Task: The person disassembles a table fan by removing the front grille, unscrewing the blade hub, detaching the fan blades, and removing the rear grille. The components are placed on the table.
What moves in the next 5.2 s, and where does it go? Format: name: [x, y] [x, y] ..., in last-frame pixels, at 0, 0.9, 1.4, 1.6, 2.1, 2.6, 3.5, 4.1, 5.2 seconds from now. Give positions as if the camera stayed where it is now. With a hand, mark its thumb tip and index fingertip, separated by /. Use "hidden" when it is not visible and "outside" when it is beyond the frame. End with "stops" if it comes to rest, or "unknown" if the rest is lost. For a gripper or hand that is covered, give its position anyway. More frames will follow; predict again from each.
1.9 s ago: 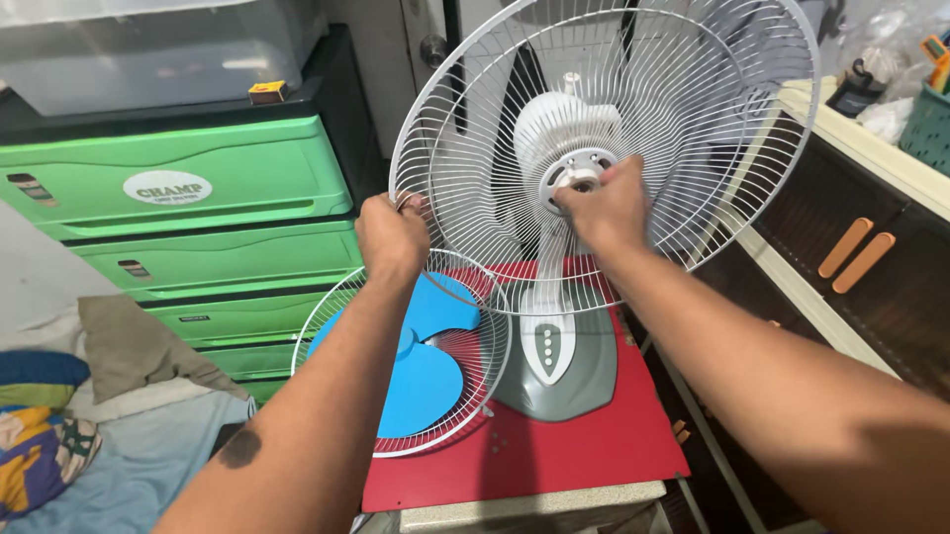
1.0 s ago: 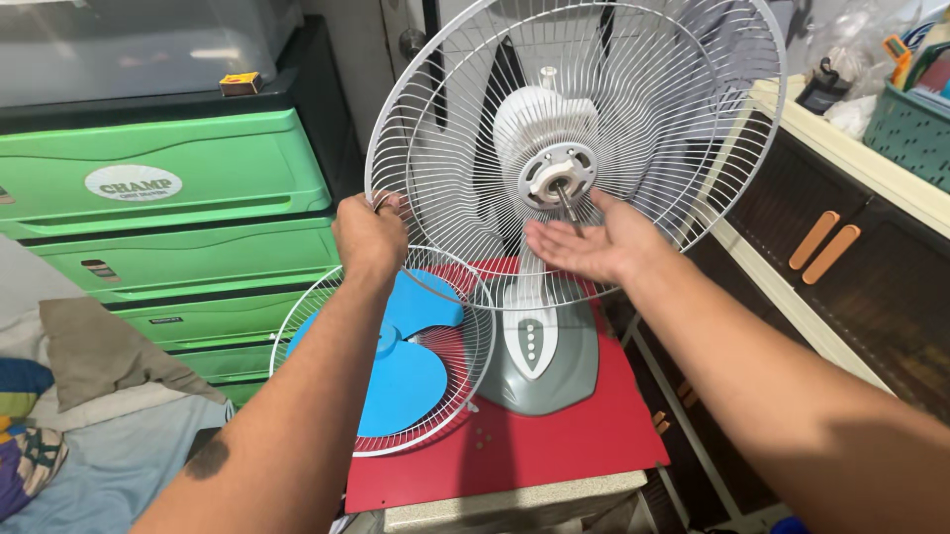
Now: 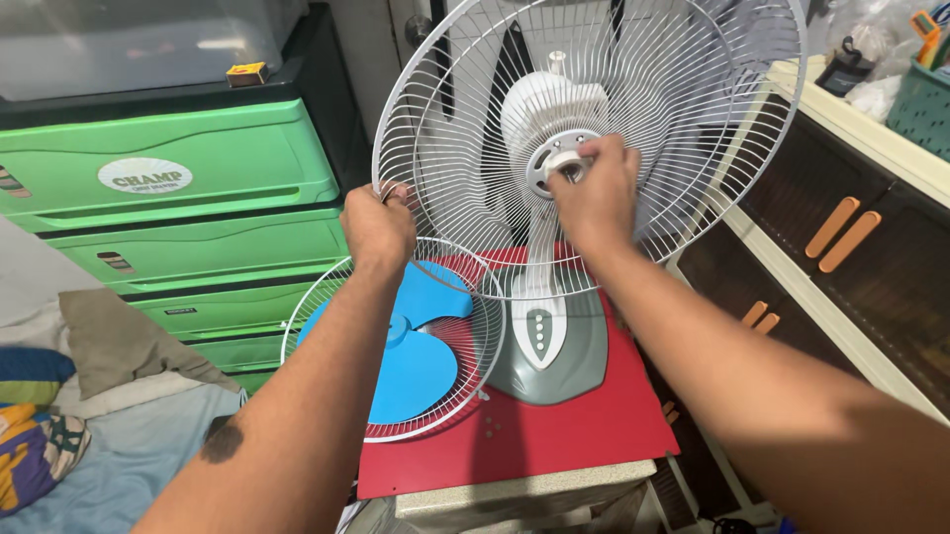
right hand: [554, 177]/[589, 150] [599, 202]/[561, 216] [625, 167]/[595, 174] [620, 152]/[598, 163] [513, 235]/[512, 228] [599, 195]/[549, 204] [548, 189]/[545, 184] [548, 255]/[540, 251] [619, 160]/[595, 168]

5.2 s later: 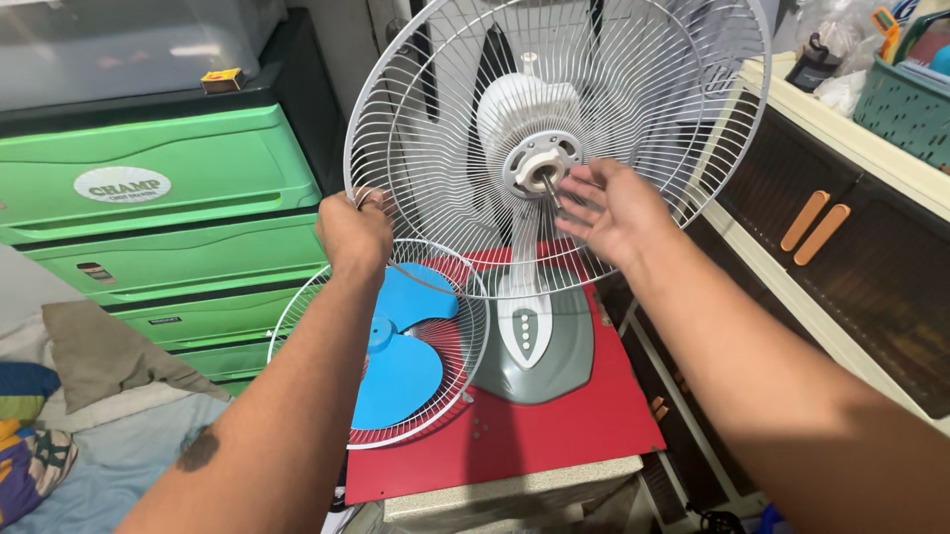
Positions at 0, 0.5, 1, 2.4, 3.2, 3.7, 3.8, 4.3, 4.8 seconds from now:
white wire rear fan grille: [552, 132] [554, 132] [557, 135] [554, 134] [557, 137] [557, 136] [556, 135] [560, 151] [560, 153]
white plastic lock nut ring: [542, 171] [545, 172] [547, 175] [553, 195] [550, 204] [558, 248] [560, 258] [579, 245] [596, 241]
left hand: [377, 196]/[383, 202] [380, 195]/[383, 203] [380, 196]/[386, 204] [379, 196]/[384, 202] [380, 199]/[386, 207] [382, 200]/[386, 208] [382, 201]/[386, 206] [380, 204]/[386, 206] [389, 223]/[396, 223]
right hand: [593, 161]/[571, 170] [614, 169]/[597, 166] [580, 202]/[536, 215] [480, 294]/[479, 290] [577, 178]/[540, 199] [567, 202]/[540, 217] [573, 210]/[544, 227] [589, 194]/[564, 213] [600, 198]/[588, 201]

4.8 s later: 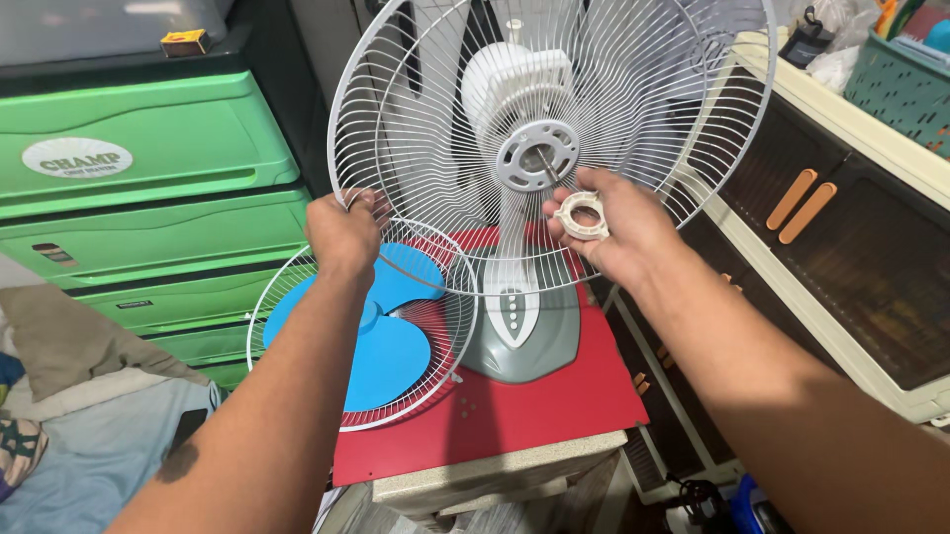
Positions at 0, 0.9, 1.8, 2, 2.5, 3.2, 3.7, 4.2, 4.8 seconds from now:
white wire rear fan grille: [546, 126] [567, 195] [364, 301] [359, 292] [368, 302] [368, 314] [368, 316] [361, 317] [356, 314]
white plastic lock nut ring: [583, 217] [538, 275] [440, 326] [452, 311] [465, 297] [474, 301] [484, 295] [482, 281] [407, 268]
left hand: [369, 199]/[376, 198] [365, 238]/[377, 242] [237, 394]/[254, 397] [262, 392]/[276, 393] [309, 397]/[323, 390] [323, 409]/[327, 399] [316, 403]/[318, 404] [305, 403]/[297, 422] [362, 258]/[392, 290]
right hand: [588, 173]/[575, 176] [531, 231]/[521, 246] [432, 297]/[422, 307] [455, 302]/[446, 292] [463, 290]/[449, 291] [478, 286]/[469, 290] [492, 281]/[480, 287] [487, 270]/[484, 268] [420, 261]/[413, 257]

